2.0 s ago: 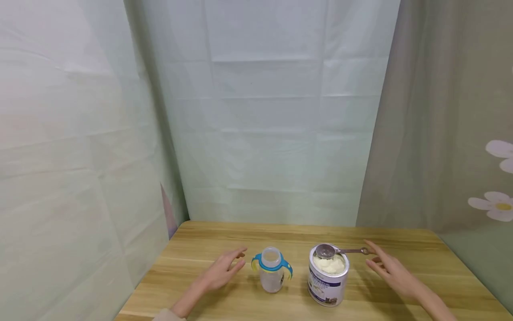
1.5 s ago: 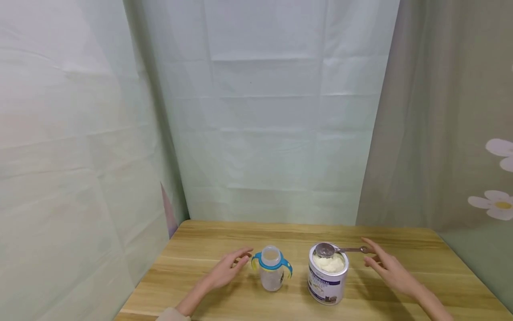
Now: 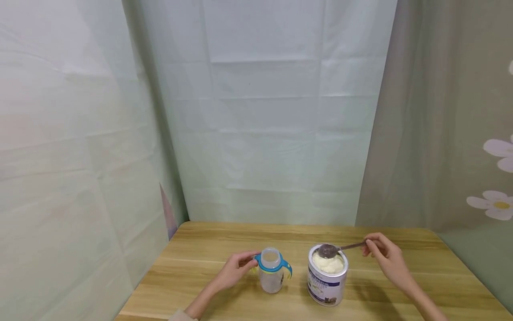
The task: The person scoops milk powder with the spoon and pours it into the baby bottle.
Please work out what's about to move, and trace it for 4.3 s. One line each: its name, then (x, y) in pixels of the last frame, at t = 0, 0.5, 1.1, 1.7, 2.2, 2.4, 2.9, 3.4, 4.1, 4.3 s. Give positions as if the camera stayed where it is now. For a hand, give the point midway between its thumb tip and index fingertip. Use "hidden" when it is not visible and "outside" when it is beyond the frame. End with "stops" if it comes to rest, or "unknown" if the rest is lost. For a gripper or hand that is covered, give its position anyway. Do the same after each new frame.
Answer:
metal measuring spoon: (341, 248) (339, 248) (338, 253) (337, 252) (340, 250) (341, 251) (339, 249) (336, 245) (330, 243) (328, 242)
right hand: (358, 242) (350, 244) (346, 246) (345, 242) (348, 248) (350, 250) (348, 244) (346, 241) (340, 238) (339, 237)

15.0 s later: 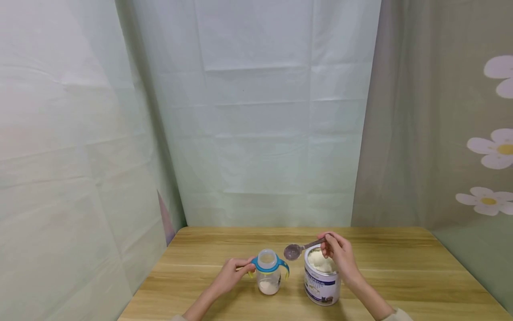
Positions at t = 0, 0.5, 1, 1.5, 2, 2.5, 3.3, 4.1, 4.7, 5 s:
metal measuring spoon: (306, 246) (310, 247) (315, 246) (319, 246) (323, 245) (327, 245) (336, 243) (344, 243) (337, 249) (334, 252)
right hand: (314, 237) (318, 237) (323, 236) (327, 236) (332, 235) (337, 234) (343, 231) (345, 230) (338, 235) (334, 238)

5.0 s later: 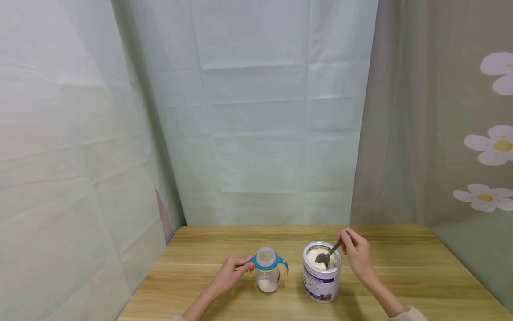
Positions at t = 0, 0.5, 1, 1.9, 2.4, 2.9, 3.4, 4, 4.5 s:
right hand: (332, 236) (332, 239) (333, 241) (339, 243) (341, 246) (342, 246) (342, 241) (342, 237) (339, 235)

